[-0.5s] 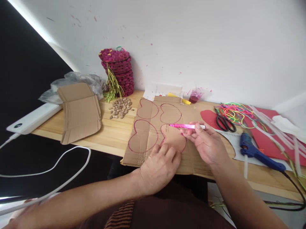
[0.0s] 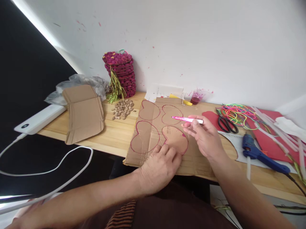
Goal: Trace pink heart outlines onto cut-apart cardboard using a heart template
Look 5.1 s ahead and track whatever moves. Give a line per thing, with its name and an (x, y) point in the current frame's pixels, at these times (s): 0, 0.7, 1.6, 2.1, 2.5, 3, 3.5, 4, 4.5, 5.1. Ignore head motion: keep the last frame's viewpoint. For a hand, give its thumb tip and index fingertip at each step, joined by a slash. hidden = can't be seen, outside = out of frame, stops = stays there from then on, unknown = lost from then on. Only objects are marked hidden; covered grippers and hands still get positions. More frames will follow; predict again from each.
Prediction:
pink-stained white pen: (187, 120) (182, 122) (184, 122) (203, 114) (221, 91) (215, 80) (180, 105) (161, 121) (160, 125) (159, 126)
left hand: (175, 163)/(179, 154) (170, 164)/(181, 147) (170, 152)/(175, 152) (171, 147)/(176, 143) (170, 147)/(176, 142) (172, 142)/(175, 140) (176, 147)/(180, 139) (176, 150)/(181, 141) (175, 152)/(178, 147) (174, 152)/(180, 146)
right hand: (194, 119)/(190, 118) (186, 123)/(182, 121) (189, 122)/(185, 120) (211, 113)/(208, 112) (230, 85)/(226, 88) (219, 75)/(215, 78) (181, 96)/(181, 103) (158, 118)/(162, 123) (157, 124)/(162, 129) (154, 125)/(161, 130)

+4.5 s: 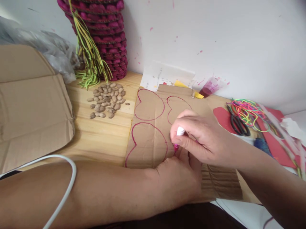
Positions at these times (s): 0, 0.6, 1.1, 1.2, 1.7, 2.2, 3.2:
pink-stained white pen: (178, 139) (176, 140) (171, 130) (171, 127) (176, 138) (171, 126) (174, 117)
left hand: (189, 170)/(191, 158) (188, 170)/(193, 158) (191, 168)/(201, 152) (192, 167)/(201, 152) (190, 168)/(193, 156) (196, 169)/(198, 156) (194, 165)/(199, 154)
right hand: (174, 140)/(180, 145) (169, 139)/(178, 145) (163, 128)/(173, 133) (163, 125)/(173, 130) (169, 136)/(177, 144) (164, 120)/(173, 126) (171, 110)/(176, 116)

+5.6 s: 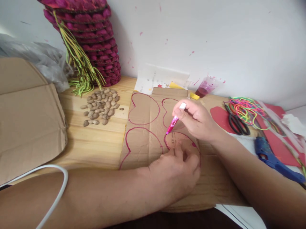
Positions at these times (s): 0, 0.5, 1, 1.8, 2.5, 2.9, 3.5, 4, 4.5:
pink-stained white pen: (176, 118) (178, 117) (188, 118) (189, 118) (202, 122) (201, 122) (209, 127) (214, 130) (205, 124)
left hand: (191, 169)/(196, 157) (191, 169)/(196, 158) (189, 168)/(195, 157) (188, 169)/(195, 158) (184, 168)/(195, 157) (181, 169)/(193, 159) stops
right hand: (174, 110)/(177, 117) (178, 109)/(179, 116) (190, 109)/(189, 117) (191, 110)/(190, 117) (204, 114)/(202, 121) (205, 114)/(201, 121) (214, 119)/(210, 127) (219, 122)/(213, 130) (210, 116)/(205, 123)

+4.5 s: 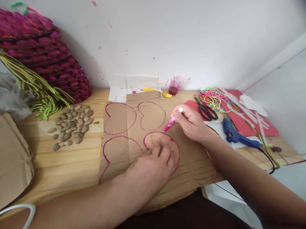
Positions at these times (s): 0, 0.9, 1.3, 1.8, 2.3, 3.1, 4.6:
pink-stained white pen: (173, 120) (193, 135) (191, 133) (196, 139) (199, 144) (201, 157) (198, 147)
left hand: (163, 164)/(172, 151) (161, 162)/(172, 151) (158, 160)/(171, 149) (161, 160)/(172, 149) (159, 158)/(171, 149) (157, 158)/(170, 151) (156, 159)/(170, 150)
right hand: (175, 112)/(174, 119) (196, 128)/(193, 133) (194, 127)/(191, 132) (200, 135)/(196, 139) (201, 140)/(196, 143) (201, 156)/(199, 157) (200, 140)/(197, 145)

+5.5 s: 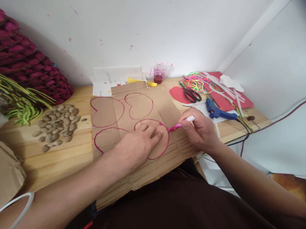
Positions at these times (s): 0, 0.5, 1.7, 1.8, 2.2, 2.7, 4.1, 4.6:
pink-stained white pen: (181, 124) (184, 135) (181, 123) (182, 125) (183, 133) (181, 124) (183, 133) (183, 131)
left hand: (148, 142)/(161, 133) (150, 142)/(161, 134) (148, 142)/(161, 133) (148, 142)/(161, 133) (148, 143)/(161, 134) (149, 141)/(161, 134) (149, 140)/(161, 138) (150, 141)/(162, 140)
right hand: (183, 121)/(181, 125) (184, 133)/(183, 136) (182, 122)/(181, 123) (182, 124)/(181, 127) (183, 132)/(182, 134) (183, 122)/(181, 124) (185, 129)/(183, 131) (186, 126)/(184, 129)

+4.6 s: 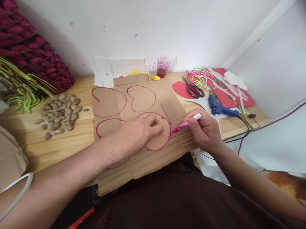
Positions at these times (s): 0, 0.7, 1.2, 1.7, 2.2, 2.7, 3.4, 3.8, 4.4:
pink-stained white pen: (186, 124) (188, 128) (195, 103) (169, 51) (166, 58) (182, 44) (171, 143) (164, 152) (160, 152)
left hand: (152, 133)/(163, 133) (154, 134)/(165, 134) (155, 133)/(163, 134) (152, 132)/(163, 133) (155, 131)/(164, 129) (158, 125)/(159, 128) (152, 128)/(160, 133) (149, 134)/(156, 135) (148, 134)/(154, 135)
right hand: (189, 119)/(187, 122) (191, 124)/(187, 127) (206, 90)/(199, 99) (168, 41)/(171, 49) (166, 46)/(169, 54) (188, 31)/(182, 40) (175, 139)/(170, 140) (167, 153)/(161, 151) (163, 154)/(156, 152)

